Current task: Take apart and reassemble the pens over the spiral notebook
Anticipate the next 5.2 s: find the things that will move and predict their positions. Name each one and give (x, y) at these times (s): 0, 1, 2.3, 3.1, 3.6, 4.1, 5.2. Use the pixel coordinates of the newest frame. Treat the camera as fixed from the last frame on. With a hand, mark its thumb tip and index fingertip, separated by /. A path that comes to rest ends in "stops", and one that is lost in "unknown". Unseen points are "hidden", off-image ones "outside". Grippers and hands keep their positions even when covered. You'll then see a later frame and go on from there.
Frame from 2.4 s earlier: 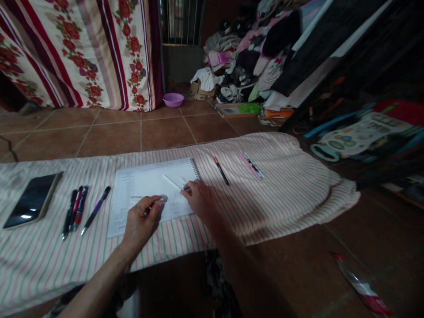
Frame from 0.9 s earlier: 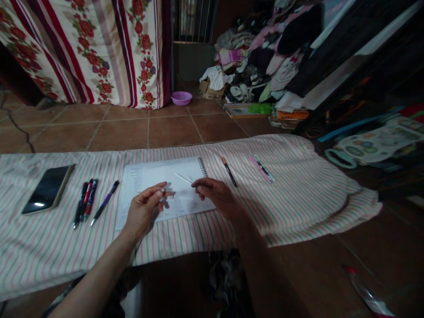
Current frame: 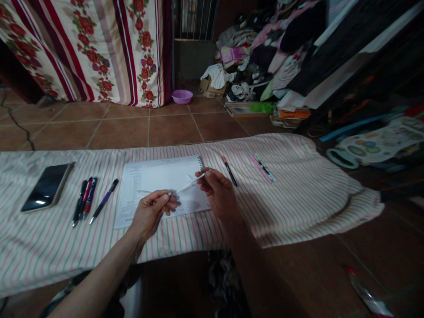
white pen ink refill: (191, 184) (186, 186) (185, 185) (185, 184) (186, 185) (188, 183) (181, 192)
small pen spring: (171, 193) (171, 196) (171, 196) (171, 195) (171, 196) (170, 194) (162, 200)
left hand: (173, 197)/(172, 195) (175, 197)/(174, 195) (173, 196)/(174, 195) (174, 197)/(173, 195) (174, 197)/(173, 195) (172, 196)/(171, 194) (164, 199)/(167, 201)
right hand: (206, 172)/(202, 172) (199, 174)/(197, 174) (188, 181)/(185, 182) (187, 181)/(185, 184) (187, 181)/(184, 184) (190, 181)/(188, 181) (180, 192)/(173, 192)

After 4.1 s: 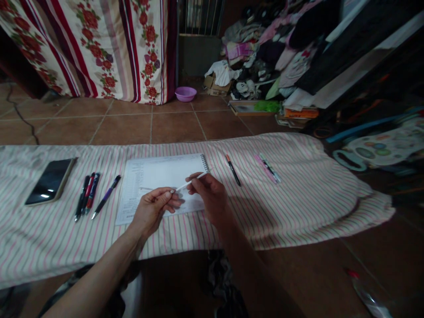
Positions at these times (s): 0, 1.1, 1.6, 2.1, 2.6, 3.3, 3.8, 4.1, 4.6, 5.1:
white pen ink refill: (191, 181) (184, 190) (194, 180) (194, 179) (190, 181) stops
small pen spring: (173, 192) (165, 198) (170, 193) stops
left hand: (175, 194)/(174, 192) (167, 197)/(170, 199) (170, 196)/(170, 193) (170, 194)/(171, 190) (171, 194)/(171, 191) stops
right hand: (194, 179)/(191, 179) (183, 190)/(176, 190) (190, 182)/(186, 181) (190, 181)/(185, 181) (191, 178)/(186, 180) (188, 179)/(183, 181) (188, 180)/(183, 181) (188, 180)/(183, 181) (185, 182)/(181, 182) (182, 185)/(179, 186)

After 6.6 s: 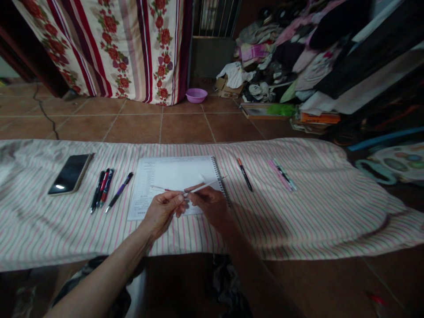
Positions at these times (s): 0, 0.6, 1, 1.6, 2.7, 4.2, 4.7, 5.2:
white pen ink refill: (204, 186) (205, 184) (204, 184) (206, 183) (196, 192) (204, 183) stops
small pen spring: (185, 195) (185, 195) (184, 194) (181, 194) (178, 202) hidden hidden hidden
left hand: (185, 197)/(186, 198) (185, 196)/(186, 199) (184, 196)/(184, 200) (182, 195)/(182, 194) (177, 203)/(179, 196) (181, 196)/(186, 192) (167, 196)/(175, 189) (168, 193)/(172, 190)
right hand: (189, 195)/(186, 194) (190, 193)/(184, 191) (189, 194)/(184, 194) (189, 196)/(183, 192) (183, 205)/(175, 199) (190, 190)/(189, 194) (192, 190)/(192, 194) (193, 188)/(192, 188)

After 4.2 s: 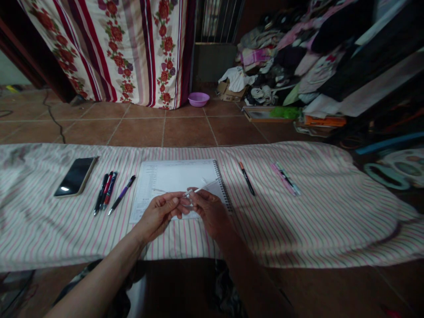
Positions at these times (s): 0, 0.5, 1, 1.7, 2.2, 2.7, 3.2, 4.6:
clear pen barrel: (166, 192) (172, 195) (173, 195) (175, 197) stops
left hand: (182, 200)/(187, 196) (169, 200)/(177, 192) (169, 196)/(173, 193) (172, 199)/(176, 198) (173, 200)/(177, 198) (173, 200)/(177, 199) (173, 200)/(178, 198) (180, 199)/(181, 199)
right hand: (191, 193)/(190, 197) (193, 194)/(193, 198) (194, 191)/(193, 191) (195, 190)/(193, 191) (196, 190)/(193, 189) (197, 189)/(194, 188) (196, 189)/(193, 189) (187, 195)/(183, 194)

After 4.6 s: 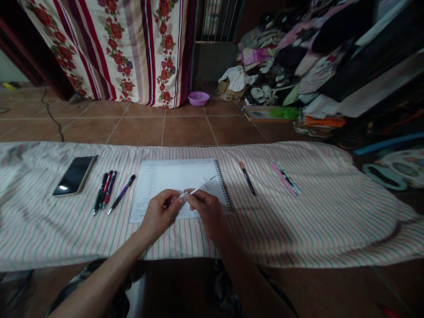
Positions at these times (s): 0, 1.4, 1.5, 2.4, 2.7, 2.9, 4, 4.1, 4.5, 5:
white pen ink refill: (201, 186) (203, 185) (204, 186) (200, 191) (197, 191) (194, 191) (183, 197) (183, 197) (182, 197) hidden
right hand: (188, 195)/(184, 194) (189, 193)/(191, 190) (192, 191)/(193, 189) (186, 194)/(186, 194) (191, 190)/(184, 193) (187, 195)/(188, 192) (186, 196)/(184, 197) (185, 197)/(182, 199) (184, 196)/(184, 192) (185, 196)/(184, 193)

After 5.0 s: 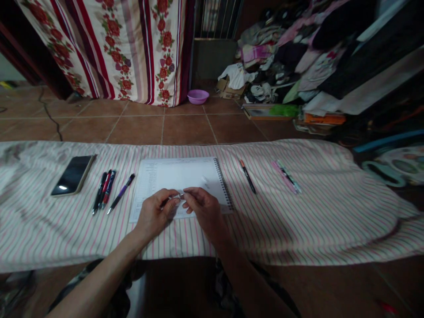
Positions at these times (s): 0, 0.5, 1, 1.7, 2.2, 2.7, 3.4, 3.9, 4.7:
right hand: (185, 195)/(184, 192) (188, 196)/(186, 193) (186, 198)/(184, 199) (187, 197)/(185, 198) (188, 197)/(186, 198) (189, 195)/(187, 197) (189, 195)/(185, 196) (214, 189)/(212, 187) (209, 188)/(209, 189)

